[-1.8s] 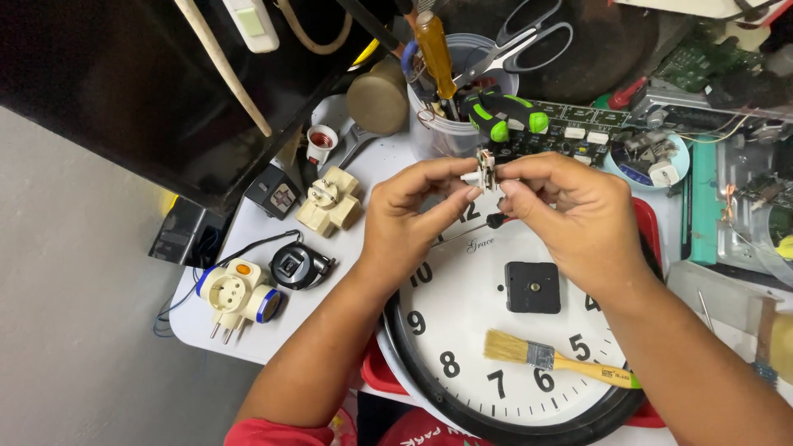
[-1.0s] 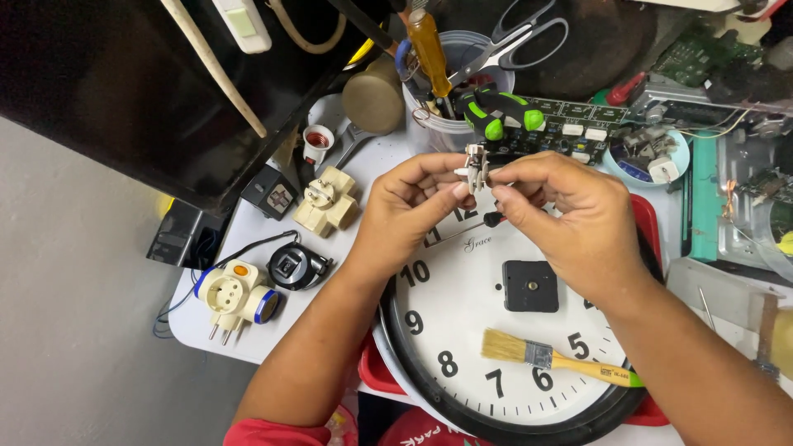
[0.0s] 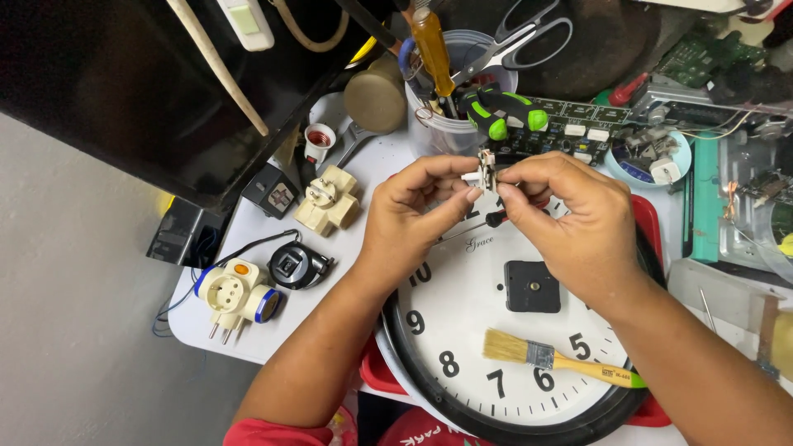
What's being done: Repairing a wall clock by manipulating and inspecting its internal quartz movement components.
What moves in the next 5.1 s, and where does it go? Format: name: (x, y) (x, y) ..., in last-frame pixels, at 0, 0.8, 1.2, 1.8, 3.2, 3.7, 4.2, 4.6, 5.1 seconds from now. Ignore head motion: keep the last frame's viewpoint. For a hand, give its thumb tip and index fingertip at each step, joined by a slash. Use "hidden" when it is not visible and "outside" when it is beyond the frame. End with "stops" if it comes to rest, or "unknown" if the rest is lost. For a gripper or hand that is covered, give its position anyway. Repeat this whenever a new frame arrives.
small quartz gear and coil assembly: (484, 171) (464, 162) stops
left hand: (475, 194)/(475, 167) (448, 177)/(463, 165) (452, 176)/(467, 168) (456, 172)/(467, 172) (453, 167)/(466, 174) (452, 164)/(466, 178) (446, 160)/(466, 177) stops
right hand: (504, 186)/(500, 179) (507, 186)/(507, 183) (489, 180)/(481, 149) (484, 169)/(476, 158) (484, 175)/(475, 157) (487, 167)/(471, 155) (483, 166)/(468, 152) (481, 168)/(470, 154) (479, 165)/(474, 160)

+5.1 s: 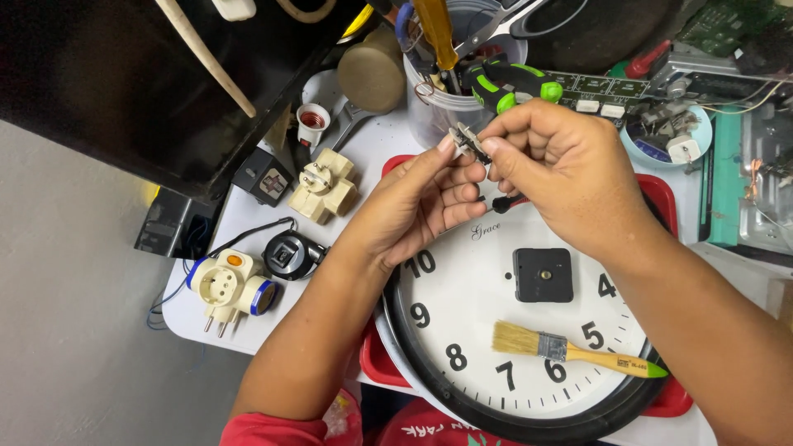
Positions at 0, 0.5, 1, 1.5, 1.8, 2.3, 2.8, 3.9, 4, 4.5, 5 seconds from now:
small quartz gear and coil assembly: (468, 142) (469, 143) (465, 139) (468, 142) (465, 139) (469, 141) (469, 140) (485, 153) (490, 159) (522, 180) (524, 181)
left hand: (449, 141)/(473, 161) (449, 141)/(474, 160) (448, 138)/(475, 157) (451, 141)/(478, 157) (452, 139)/(480, 158) (452, 140)/(477, 158) (453, 140)/(477, 155) (476, 167)/(481, 165) (483, 176)/(487, 171) (519, 200)/(511, 185) (519, 205)/(510, 194)
right hand: (486, 145)/(480, 140) (484, 143)/(481, 140) (479, 153)/(466, 122) (482, 140)/(471, 133) (477, 149)/(470, 132) (486, 137)/(470, 129) (486, 137)/(481, 141) (514, 164)/(494, 146) (519, 167)/(496, 150) (545, 189)/(516, 170) (535, 196)/(506, 183)

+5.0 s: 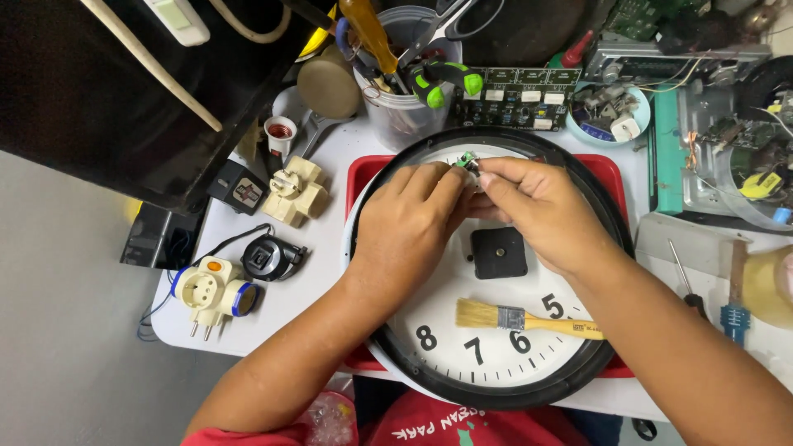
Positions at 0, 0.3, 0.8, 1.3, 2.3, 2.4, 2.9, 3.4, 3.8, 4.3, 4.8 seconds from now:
small quartz gear and coil assembly: (470, 168) (474, 172) (476, 177) (480, 182) (577, 176) (584, 179) (635, 199) (646, 203) (655, 203) (604, 230) (528, 269)
translucent brown movement cover: hidden hidden hidden hidden (549, 174) (549, 174) (549, 174) (555, 173) (559, 172) (507, 249) (478, 297)
left hand: (466, 190)/(457, 180) (470, 195)/(460, 185) (466, 193)/(462, 194) (450, 199)/(445, 186) (479, 262)/(474, 224) (490, 275)/(486, 222) (502, 280)/(504, 215) (572, 213)/(573, 141) (564, 195)/(581, 128) (532, 291)/(502, 216) (506, 342)/(451, 282)
right hand: (482, 181)/(457, 172) (486, 186)/(463, 180) (485, 193)/(468, 181) (485, 189)/(469, 177) (588, 187)/(577, 168) (594, 191)/(584, 175) (641, 211)/(630, 202) (654, 216)/(644, 202) (662, 216)/(653, 205) (616, 248)/(606, 217) (539, 285)/(515, 258)

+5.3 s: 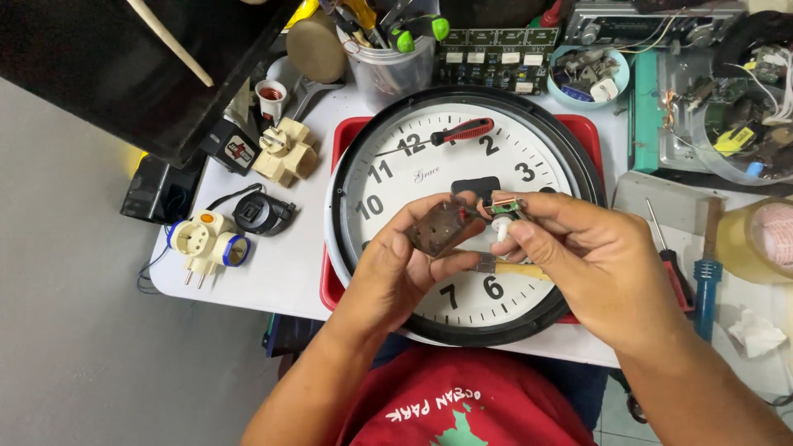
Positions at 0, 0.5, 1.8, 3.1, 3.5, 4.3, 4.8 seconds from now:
small quartz gear and coil assembly: (503, 216) (472, 219) (513, 195) (586, 176) (553, 167) (512, 166) (506, 175)
black square movement housing: (473, 192) (473, 192) (473, 192) (489, 203) (454, 182) (442, 201) (453, 231)
translucent brown movement cover: (442, 227) (456, 240) (437, 227) hidden hidden (414, 193) (414, 193)
left hand: (403, 238)/(454, 201) (426, 219)/(486, 223) (400, 205)/(475, 211) (498, 227)/(482, 184) (429, 153)/(482, 154) (421, 198)/(454, 176) (408, 203)/(448, 200)
right hand: (515, 232)/(500, 199) (486, 230)/(472, 199) (524, 207)/(516, 174) (594, 186)/(591, 158) (565, 178)/(561, 153) (524, 177)/(516, 151) (517, 189)/(510, 159)

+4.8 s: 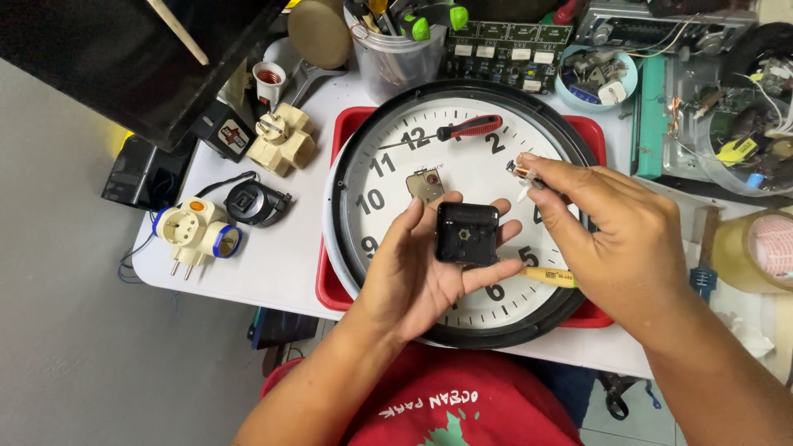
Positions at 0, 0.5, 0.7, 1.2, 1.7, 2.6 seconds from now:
small quartz gear and coil assembly: (524, 176) (506, 191) (504, 193) (474, 219) (470, 222) (468, 235)
left hand: (419, 200)/(461, 199) (434, 197)/(494, 185) (433, 198)/(490, 185) (442, 201)/(496, 189) (442, 198)/(495, 193) (446, 204)/(500, 203)
right hand: (535, 191)/(530, 160) (522, 203)/(510, 171) (521, 204)/(508, 174) (492, 221)/(476, 200) (490, 218)/(469, 204) (487, 235)/(470, 218)

